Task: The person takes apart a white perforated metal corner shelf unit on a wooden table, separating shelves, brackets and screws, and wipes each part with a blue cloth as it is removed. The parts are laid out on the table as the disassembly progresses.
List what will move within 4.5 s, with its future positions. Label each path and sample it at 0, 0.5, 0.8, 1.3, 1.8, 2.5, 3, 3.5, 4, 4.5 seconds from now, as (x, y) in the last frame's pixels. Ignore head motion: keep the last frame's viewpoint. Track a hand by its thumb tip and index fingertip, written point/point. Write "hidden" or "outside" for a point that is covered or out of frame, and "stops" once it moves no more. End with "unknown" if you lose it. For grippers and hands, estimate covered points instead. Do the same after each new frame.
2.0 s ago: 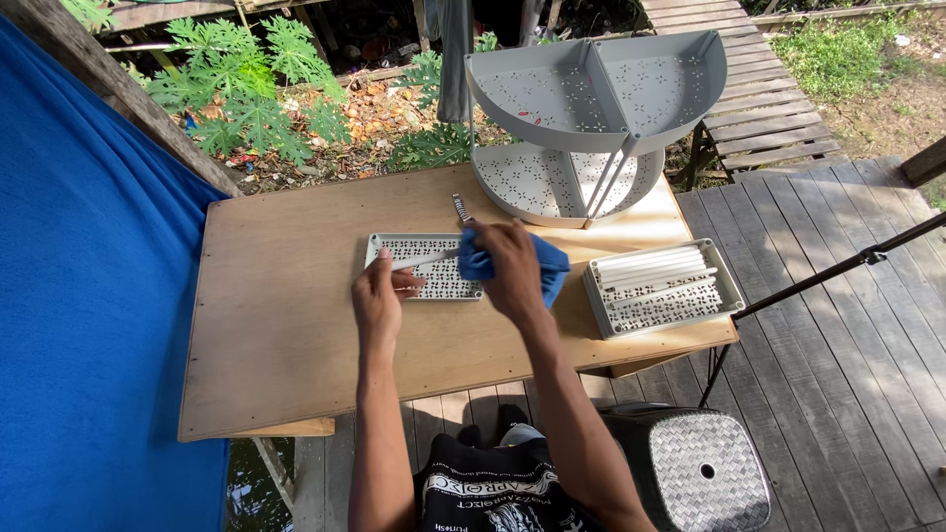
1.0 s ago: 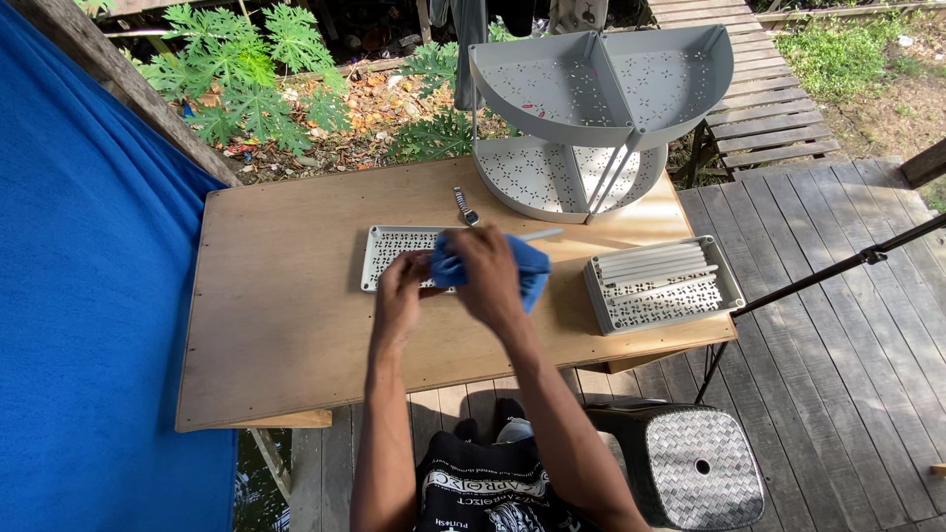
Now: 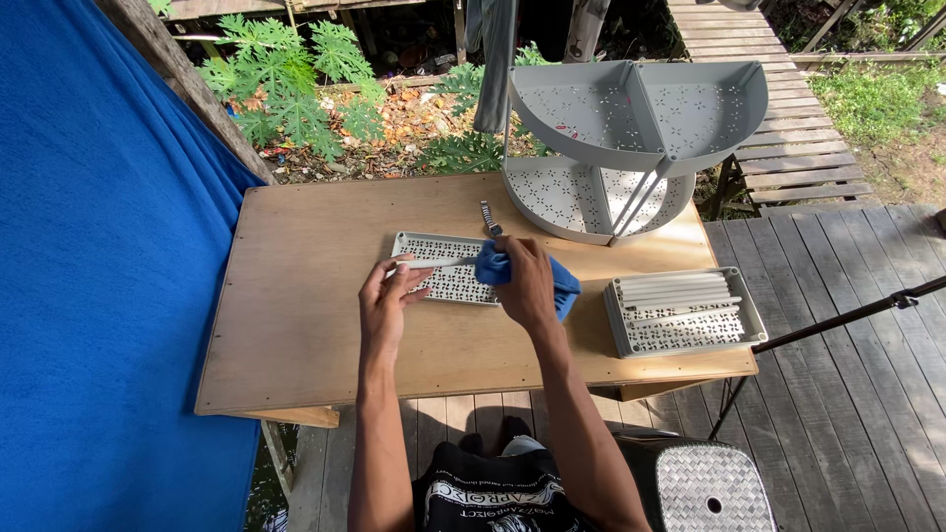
blue cloth: (528, 276) (521, 285) (519, 285) (498, 302) (520, 291) (525, 293) (544, 306) (548, 312) stops
white rod: (467, 260) (477, 269) (457, 271) (480, 287) (460, 277) (461, 274) (447, 281) (477, 289) (599, 306) (684, 332)
left hand: (403, 266)/(414, 257) (414, 272)/(417, 266) (388, 274)/(392, 268) (423, 284)/(428, 280) (404, 278)/(405, 260) (389, 274)/(399, 260) (376, 277)/(388, 267) (406, 291)/(418, 283) (528, 291)/(541, 288) (629, 334)/(618, 327)
right hand: (491, 274)/(490, 244) (489, 281)/(484, 251) (490, 282)/(484, 252) (466, 299)/(467, 267) (485, 282)/(482, 258) (493, 287)/(486, 247) (522, 297)/(525, 265) (525, 381)/(521, 336) (647, 316)/(644, 305) (720, 327)/(717, 322)

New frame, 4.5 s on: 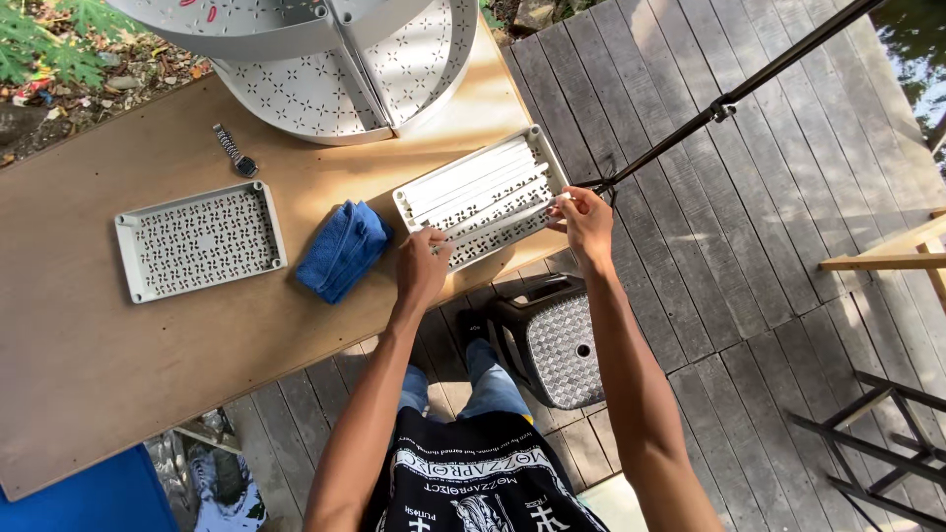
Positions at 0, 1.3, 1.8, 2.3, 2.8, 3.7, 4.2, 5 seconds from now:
blue cloth: (343, 251) (343, 251) (343, 251) (346, 250) (336, 214) (268, 199) (184, 242) (160, 265)
white rod: (501, 222) (521, 224) stops
rectangular white perforated tray: (201, 241) (221, 241) (194, 233) (224, 250) (158, 241) (256, 226) (265, 240) (241, 224)
left hand: (457, 234)/(446, 229) (162, 251)/(134, 250) (127, 232)/(168, 235) (157, 265)/(183, 263) (89, 300)/(109, 283) (137, 247)/(183, 229) (134, 245)/(180, 225) (112, 246)/(146, 225)
right hand: (556, 188)/(556, 178) (299, 225)/(309, 187) (300, 214)/(296, 185) (395, 285)/(348, 257) (374, 171)/(355, 167) (293, 210)/(247, 177) (236, 250)/(178, 218) (239, 259)/(172, 245)

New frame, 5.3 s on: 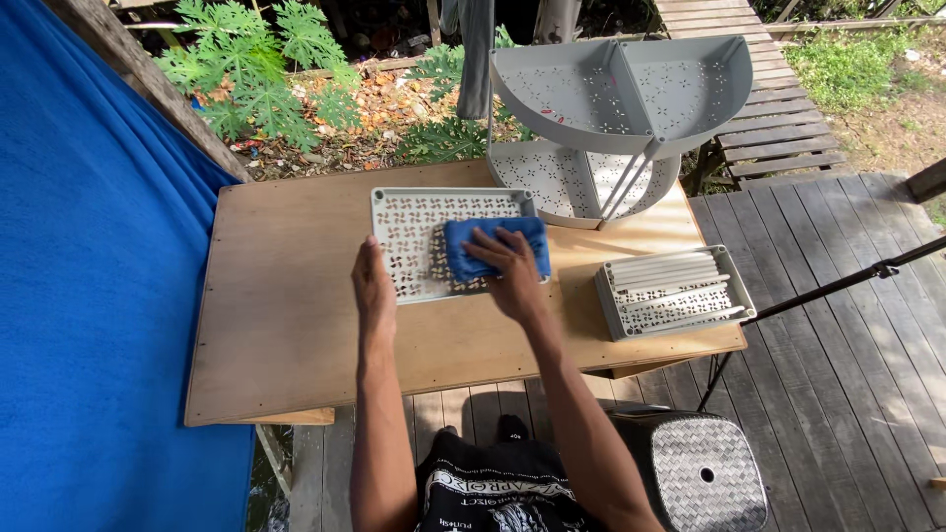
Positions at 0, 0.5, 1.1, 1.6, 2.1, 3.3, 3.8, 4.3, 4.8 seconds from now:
blue cloth: (495, 250) (468, 266) (483, 263) (508, 237) (509, 225) (491, 251) (479, 257) (477, 272) (487, 286)
rectangular white perforated tray: (457, 244) (463, 229) (459, 235) (474, 260) (463, 253) (516, 265) (502, 256) (489, 246) (479, 235)
left hand: (372, 242)/(392, 241) (396, 241)/(403, 236) (387, 244)/(396, 236) (397, 256)/(410, 249) (391, 254)/(400, 245) (431, 255)/(442, 246) (413, 251)/(428, 242) (409, 250)/(421, 240) (404, 246)/(412, 235)
right hand: (484, 276)/(461, 249) (463, 291)/(445, 269) (479, 289)/(463, 264) (497, 259)/(480, 223) (514, 239)/(498, 206) (484, 267)/(467, 236) (464, 294)/(440, 265) (468, 298)/(447, 277) (473, 303)/(460, 285)

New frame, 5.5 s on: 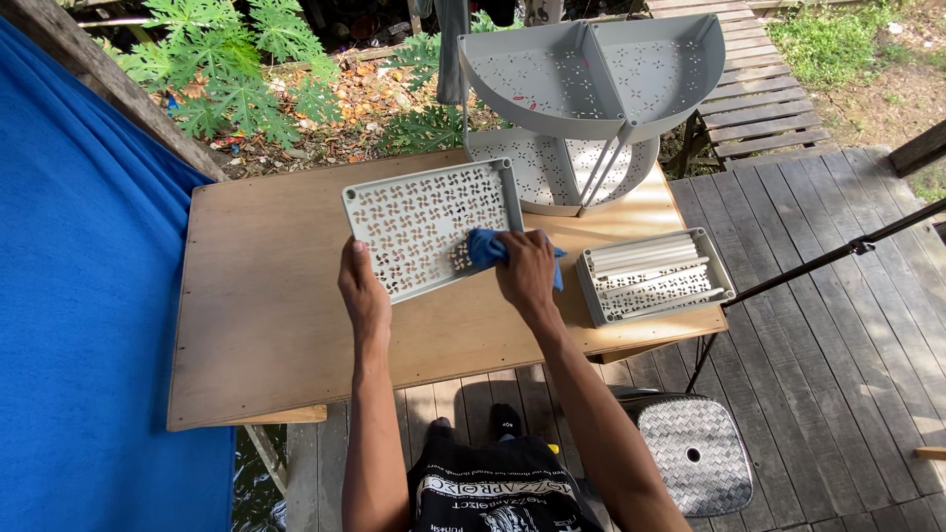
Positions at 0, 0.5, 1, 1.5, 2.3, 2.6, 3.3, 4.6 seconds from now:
blue cloth: (511, 254) (513, 244) (509, 238) (522, 254) (460, 282) (509, 262) (551, 223) (455, 237)
rectangular white perforated tray: (436, 229) (451, 239) (466, 249) (449, 251) (455, 220) (424, 231) (448, 237) (479, 249)
left hand: (357, 245)/(372, 234) (373, 245)/(384, 233) (390, 247)/(400, 235) (373, 248)/(381, 234) (377, 242)/(386, 232) (345, 244)/(357, 234) (342, 236)/(352, 223) (404, 241)/(419, 248)
right hand: (499, 256)/(488, 237) (501, 248)/(492, 222) (496, 242)/(488, 210) (517, 242)/(516, 233) (441, 294)/(428, 277) (511, 256)/(503, 240) (550, 223)/(547, 208) (457, 264)/(431, 225)

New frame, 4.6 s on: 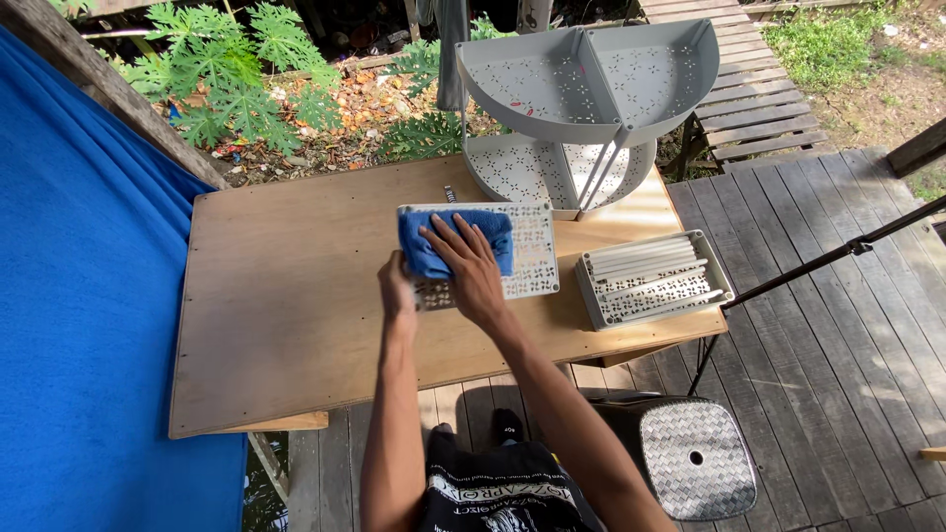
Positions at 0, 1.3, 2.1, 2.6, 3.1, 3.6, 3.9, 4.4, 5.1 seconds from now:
blue cloth: (455, 242) (464, 255) (512, 248) (533, 235) (510, 225) (520, 236) (462, 243) (510, 252) (478, 256)
rectangular white perforated tray: (479, 254) (461, 257) (422, 239) (432, 245) (449, 268) (440, 273) (451, 288) (470, 294) (469, 296)
left hand: (404, 247)/(419, 253) (376, 242)/(403, 246) (339, 249)/(364, 242) (342, 247)/(370, 246) (417, 274)/(414, 277) (409, 276)/(405, 277) (447, 279)/(430, 277) (479, 276)/(451, 264) (444, 290)/(425, 272)
right hand: (457, 269)/(431, 231) (464, 276)/(429, 243) (503, 258)/(484, 225) (535, 241)/(514, 208) (514, 237)/(492, 205) (527, 248)/(510, 214) (472, 264)/(457, 227) (507, 268)/(486, 231) (469, 273)/(434, 246)

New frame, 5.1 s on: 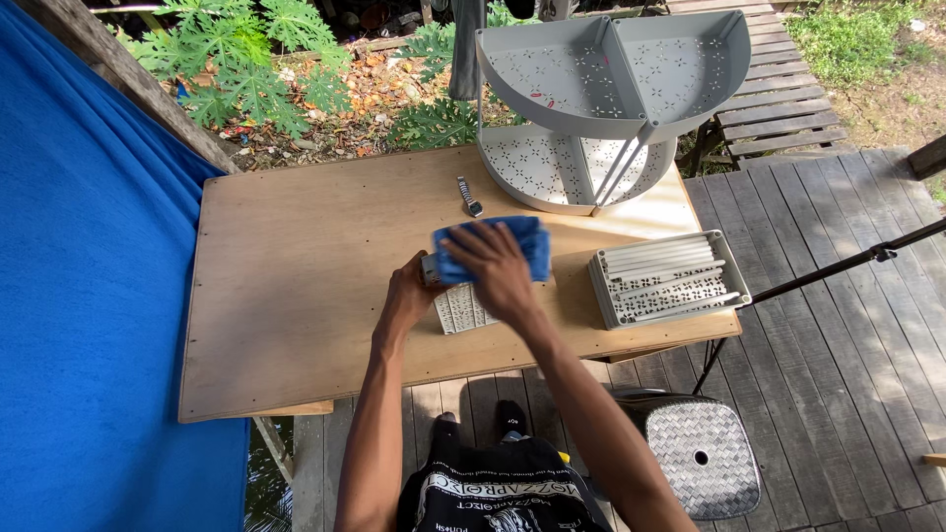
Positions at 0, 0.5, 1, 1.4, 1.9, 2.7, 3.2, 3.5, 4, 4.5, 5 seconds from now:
blue cloth: (491, 250) (485, 254) (502, 247) (509, 249) (548, 234) (547, 241) (512, 248) (531, 243) (495, 258) (500, 249) (520, 248)
rectangular white perforated tray: (479, 290) (480, 289) (485, 290) (487, 289) (506, 278) (472, 259) (480, 263) (467, 261) (451, 275) (464, 276) (475, 278)
left hand: (454, 283)/(436, 264) (455, 262)/(451, 248) (477, 266)/(467, 249) (482, 264)/(471, 251) (481, 310)/(466, 302) (440, 259)/(419, 257) (447, 261)/(432, 250) (442, 256)/(416, 254) (460, 266)/(445, 248) (491, 262)/(485, 256) (456, 270)/(437, 257)
right hand: (481, 267)/(446, 238) (475, 274)/(445, 241) (498, 268)/(466, 242) (500, 269)/(468, 235) (522, 254)/(533, 203) (530, 247)/(521, 208) (494, 259)/(479, 227) (514, 252)/(502, 222) (503, 274)/(482, 237) (493, 262)/(506, 229) (508, 253)/(502, 219)

